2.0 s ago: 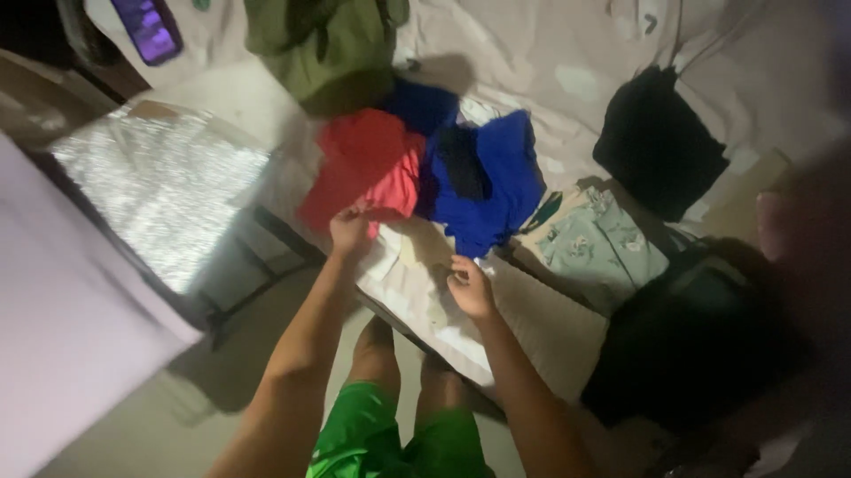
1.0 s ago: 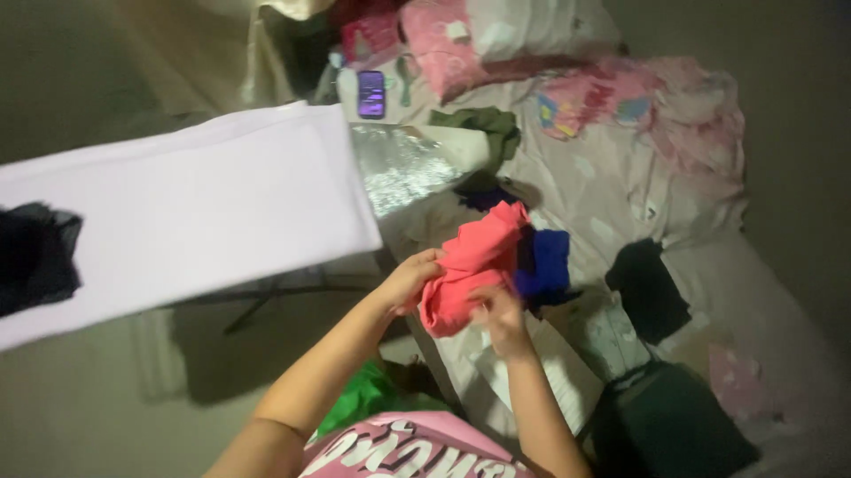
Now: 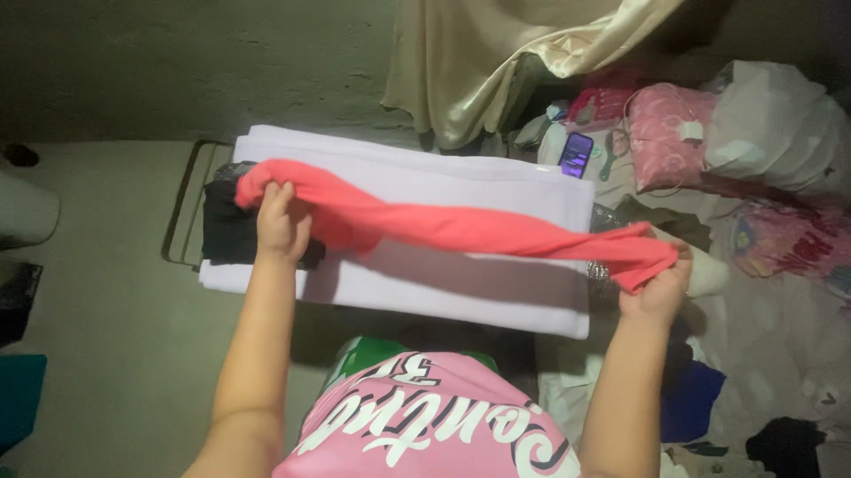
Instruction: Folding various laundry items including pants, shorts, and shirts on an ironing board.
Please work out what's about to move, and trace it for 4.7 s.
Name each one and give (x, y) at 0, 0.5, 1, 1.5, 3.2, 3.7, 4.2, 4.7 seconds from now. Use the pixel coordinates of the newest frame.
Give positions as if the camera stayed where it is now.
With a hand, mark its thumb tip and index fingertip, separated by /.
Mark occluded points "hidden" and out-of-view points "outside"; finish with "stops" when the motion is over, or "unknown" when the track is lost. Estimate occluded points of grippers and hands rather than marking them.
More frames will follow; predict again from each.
coral red shirt: (452, 228) (406, 246) (391, 238) (480, 174) (380, 38) (419, 225) (422, 201) (426, 202)
left hand: (287, 184)/(285, 173) (272, 235)/(271, 223) (309, 185)/(305, 162) (265, 177)/(264, 164) outside (247, 235)/(262, 226) (267, 167)/(256, 159) (255, 177)/(253, 172)
right hand: (667, 243)/(679, 239) (618, 292)/(622, 273) (503, 255)/(491, 237) (634, 250)/(631, 243) (755, 117)/(747, 102) (588, 302)/(586, 301) (565, 229)/(565, 221) (596, 249)/(595, 238)

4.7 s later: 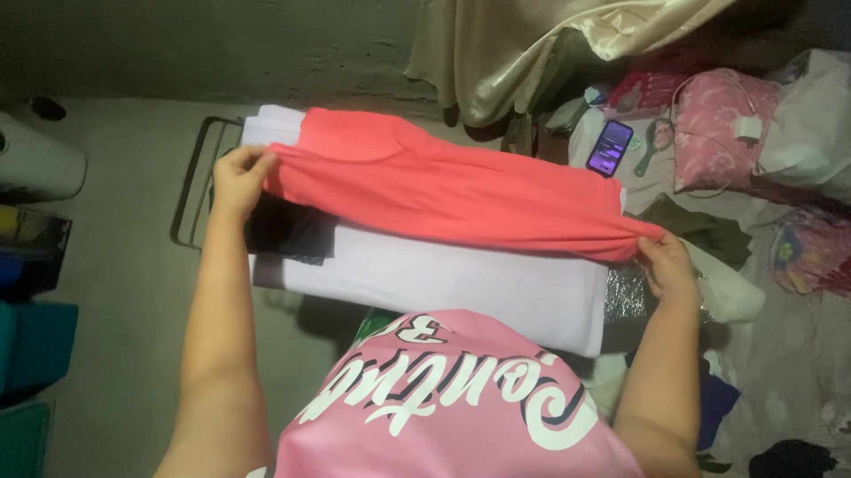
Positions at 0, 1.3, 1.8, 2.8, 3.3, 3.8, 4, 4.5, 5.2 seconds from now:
coral red shirt: (452, 189) (485, 85) (490, 49) (445, 164) (473, 163) (478, 161) (479, 160) (476, 149) (477, 157)
left hand: (277, 159)/(275, 154) outside outside (411, 206)/(402, 177) (355, 195)/(342, 165) (358, 136)/(350, 122) (356, 137)/(354, 131) (347, 174)/(357, 149) (380, 192)/(368, 159)
right hand: (629, 241)/(629, 230) (751, 100)/(789, 63) (809, 127)/(838, 93) (469, 206)/(469, 182) (584, 221)/(605, 208) (422, 149)/(428, 131) (412, 151)/(421, 136) (410, 198)/(403, 195) (419, 187)/(423, 160)

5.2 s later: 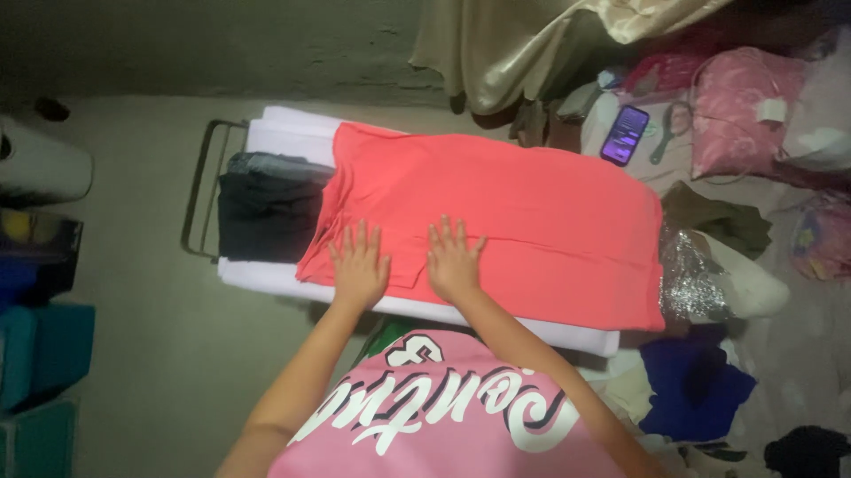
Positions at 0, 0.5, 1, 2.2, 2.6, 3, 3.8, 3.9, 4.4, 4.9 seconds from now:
coral red shirt: (489, 223) (523, 244) (520, 236) (553, 221) (546, 225) (541, 213) (545, 216) (537, 217) (516, 230) (623, 238)
left hand: (389, 258)/(377, 225) (363, 186)/(357, 161) (365, 155)/(348, 152) (370, 253)/(373, 245) (439, 214)/(438, 185) (419, 216)/(410, 190) (492, 240)/(506, 229) (487, 235)/(500, 233) (449, 247)/(449, 226) (447, 246)/(448, 236)
right hand: (429, 254)/(433, 224) (607, 240)/(625, 220) (605, 186)/(610, 170) (656, 281)/(653, 271) (490, 224)/(488, 200) (603, 210)/(614, 187) (580, 243)/(587, 215) (563, 237)/(563, 214) (554, 240)/(560, 221) (659, 240)/(666, 216)

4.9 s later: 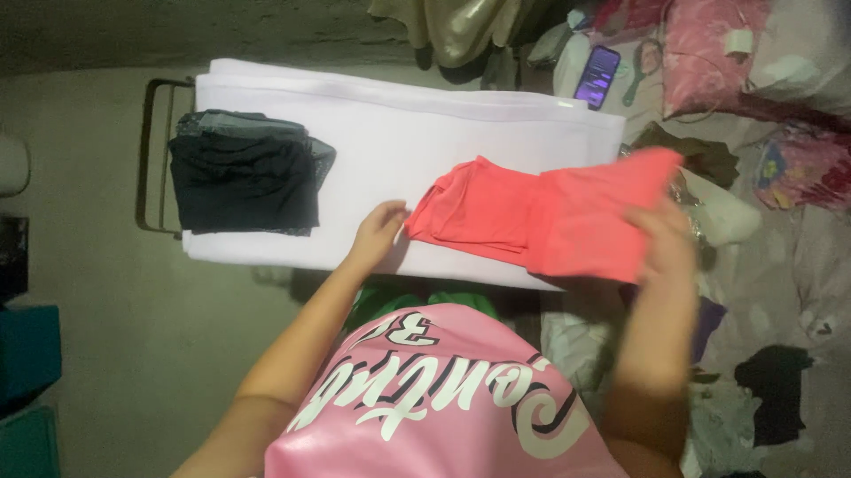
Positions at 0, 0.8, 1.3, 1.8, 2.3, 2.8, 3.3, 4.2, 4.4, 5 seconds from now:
coral red shirt: (548, 216) (485, 292) (596, 437) (817, 477) outside stops
white long-sleeved top: hidden (567, 342) (567, 342) (567, 342) (567, 342) (574, 385) (661, 376) (574, 388) (557, 319) (568, 233)
cream garment: (609, 336) (609, 336) (609, 336) (609, 336) (609, 336) (609, 336) (715, 397) hidden hidden (722, 389)
left hand: (402, 214)/(405, 203) (417, 250)/(422, 225) (515, 360)/(525, 344) (685, 379)/(686, 366) (643, 334)/(644, 327) (637, 342)/(623, 334) (670, 430)/(668, 426) (663, 410)/(716, 404) (577, 343)/(622, 336) (469, 296)/(456, 275)
right hand: (622, 211)/(634, 185) (477, 291)/(487, 268) (524, 426)/(532, 411) (707, 468)/(716, 473) (660, 441)/(662, 437) (631, 405)/(634, 398) (714, 414)/(696, 400) (788, 368)/(763, 341) (840, 348)/(816, 318) (527, 290)/(514, 275)

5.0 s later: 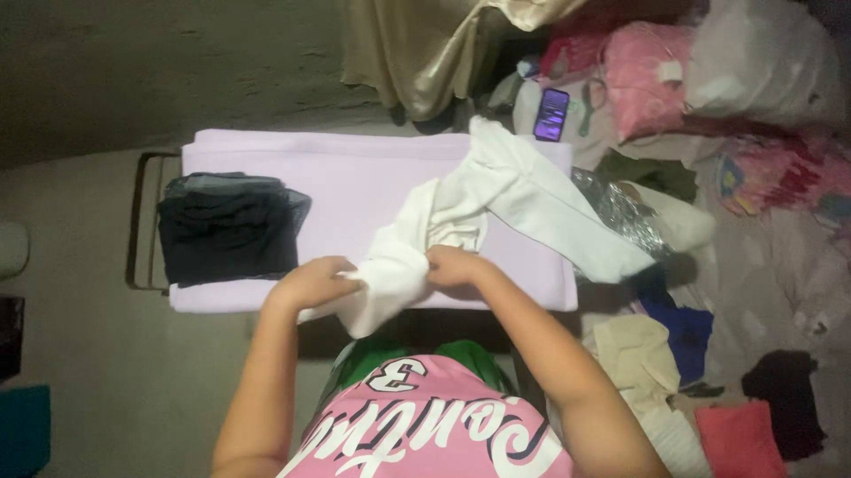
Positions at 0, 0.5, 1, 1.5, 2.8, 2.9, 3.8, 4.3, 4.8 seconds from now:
white long-sleeved top: (465, 219) (464, 209) (446, 216) (374, 219) (413, 229) (427, 221) (406, 256) (408, 220) (386, 219)
left hand: (356, 280)/(349, 265) (420, 218)/(409, 210) (393, 240)/(394, 225) (335, 231)/(333, 170) (315, 292)/(340, 236) (314, 291)/(339, 239) (360, 130)/(359, 126) (381, 86)/(365, 52) (292, 94)/(293, 95)
right hand: (424, 273)/(411, 261) (547, 228)/(532, 231) (562, 119)/(560, 113) (388, 204)/(366, 174) (360, 128)/(352, 128) (411, 96)/(398, 96) (438, 186)/(434, 186) (477, 174)/(468, 169) (453, 160)/(458, 140)

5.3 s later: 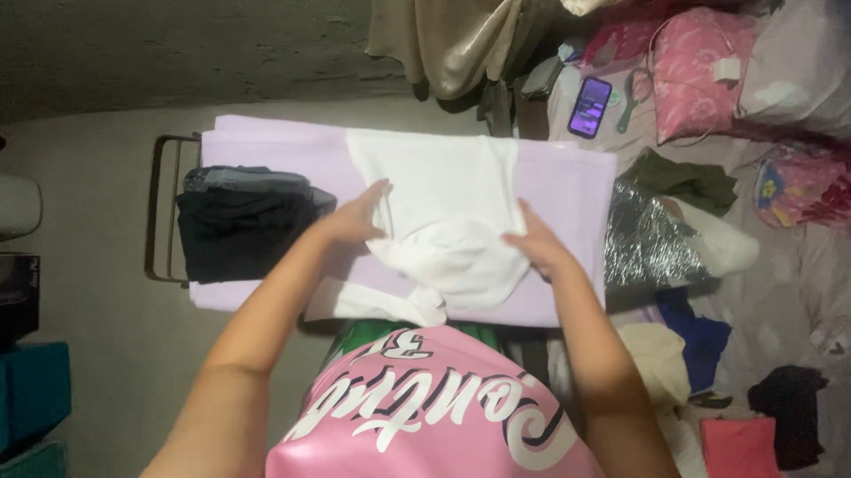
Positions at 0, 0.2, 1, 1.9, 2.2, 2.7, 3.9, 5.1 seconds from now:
white long-sleeved top: (439, 219) (446, 194) (431, 203) (437, 162) (458, 160) (475, 120) (426, 195) (439, 190)
left hand: (380, 228)/(376, 173) (371, 192)/(372, 162) (416, 318)/(392, 302) (403, 159)/(387, 144) (419, 141)/(400, 137) (377, 94)/(355, 91) (383, 227)/(380, 218) (429, 237)/(430, 205)
right hand: (505, 230)/(522, 193) (537, 215)/(543, 190) (507, 237)/(492, 235) (502, 199)/(498, 195) (534, 160)/(533, 152) (594, 100)/(595, 88) (501, 254)/(499, 246) (582, 131)/(579, 98)

